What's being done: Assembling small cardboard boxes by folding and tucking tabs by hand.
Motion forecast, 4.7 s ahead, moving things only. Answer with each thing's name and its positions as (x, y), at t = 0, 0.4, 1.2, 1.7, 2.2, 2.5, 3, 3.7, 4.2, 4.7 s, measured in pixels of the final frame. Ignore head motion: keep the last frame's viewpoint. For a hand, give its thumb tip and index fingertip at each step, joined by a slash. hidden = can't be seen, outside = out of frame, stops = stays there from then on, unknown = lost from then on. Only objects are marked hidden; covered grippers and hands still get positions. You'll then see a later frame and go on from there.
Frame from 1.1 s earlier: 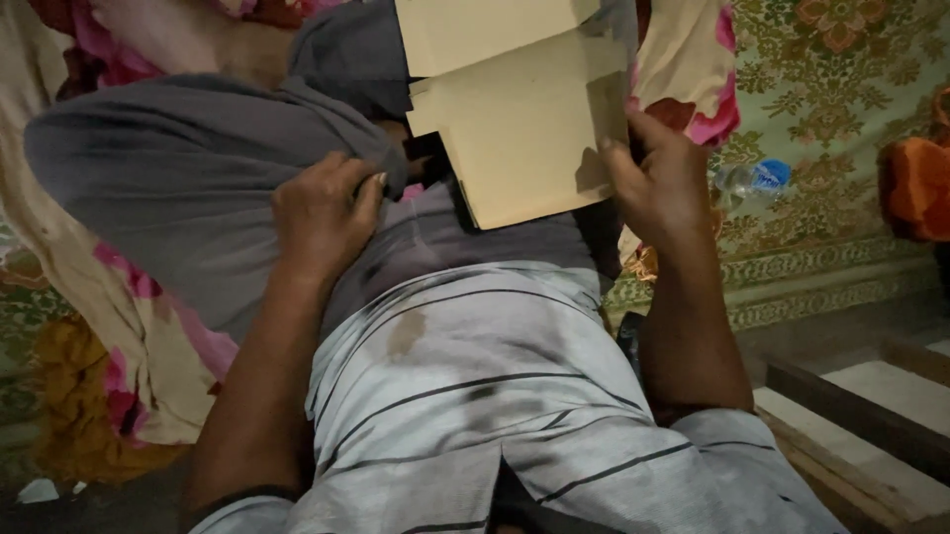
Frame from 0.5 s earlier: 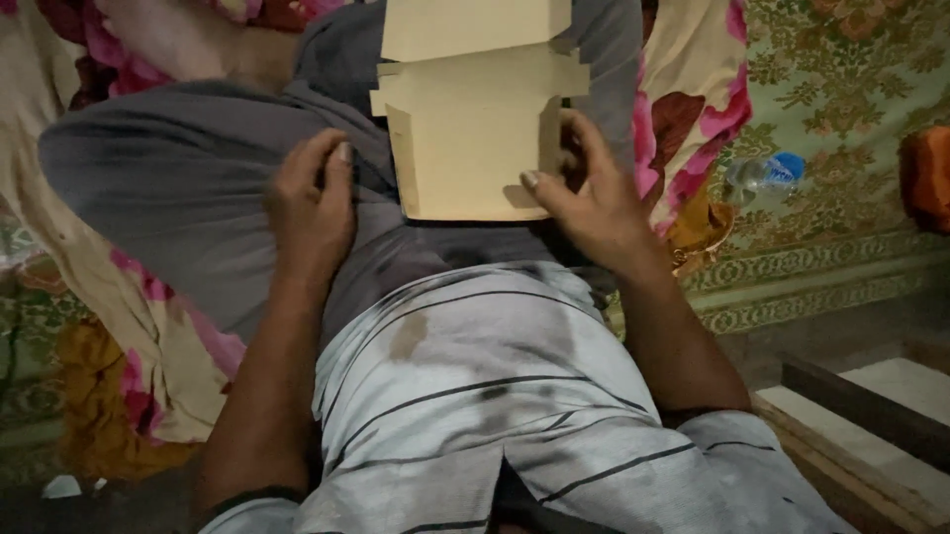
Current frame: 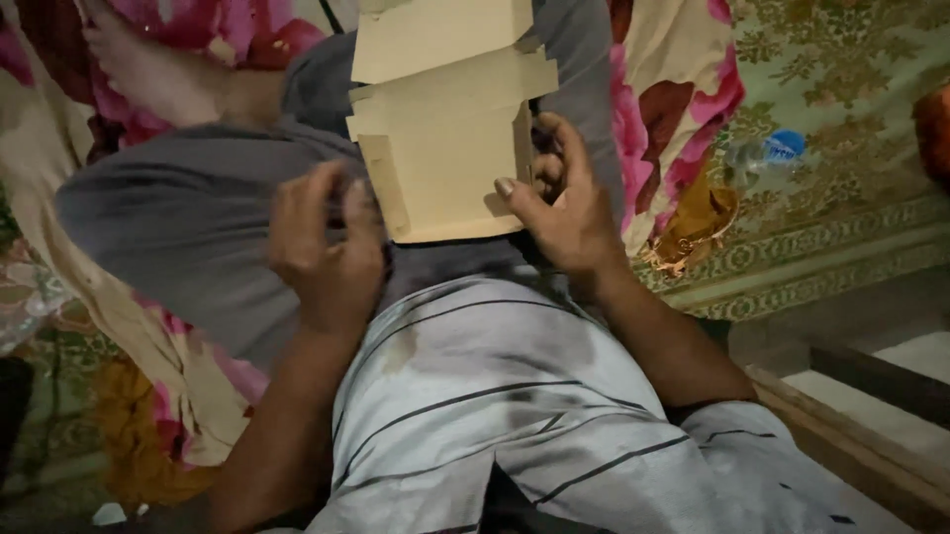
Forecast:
tan cardboard box with hinged lid: (448, 107) (453, 113) (480, 134) (480, 140) (495, 144) (500, 145) (509, 147) (516, 150) (498, 150) (486, 146)
left hand: (361, 180)/(351, 163) (516, 192)/(488, 155) (462, 191)/(472, 211) (474, 213)/(482, 231) (475, 236)/(485, 232) (484, 243)/(494, 237) (505, 252)/(514, 241) (533, 247)/(532, 247) (511, 233)/(515, 229) (503, 240)/(507, 235)
right hand: (505, 184)/(544, 122) (488, 222)/(533, 129) (527, 204)/(538, 163) (518, 184)/(556, 124) (553, 172)/(540, 119) (556, 173)/(539, 113) (558, 181)/(540, 136) (554, 199)/(508, 170) (598, 149)/(605, 110) (533, 175)/(539, 162)

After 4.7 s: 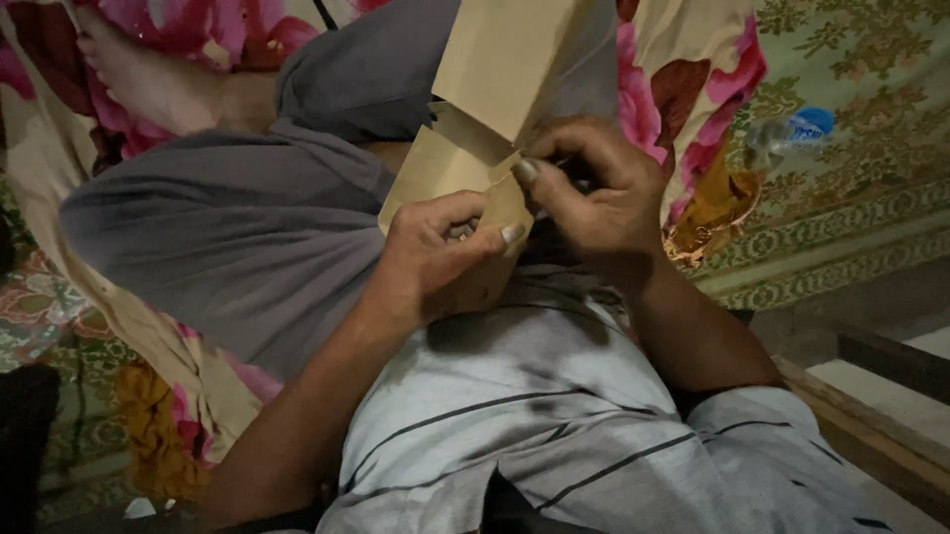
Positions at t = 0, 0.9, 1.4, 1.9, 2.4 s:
tan cardboard box with hinged lid: (478, 141) (462, 158) (462, 157) (447, 156) (438, 157)
left hand: (501, 237)/(506, 231) (477, 210)/(491, 217) (483, 231)/(495, 229) (456, 199)/(468, 189) (446, 209)/(455, 206)
right hand: (527, 169)/(532, 156) (521, 182)/(513, 161) (517, 175)/(508, 161) (521, 188)/(519, 145) (489, 208)/(484, 155)

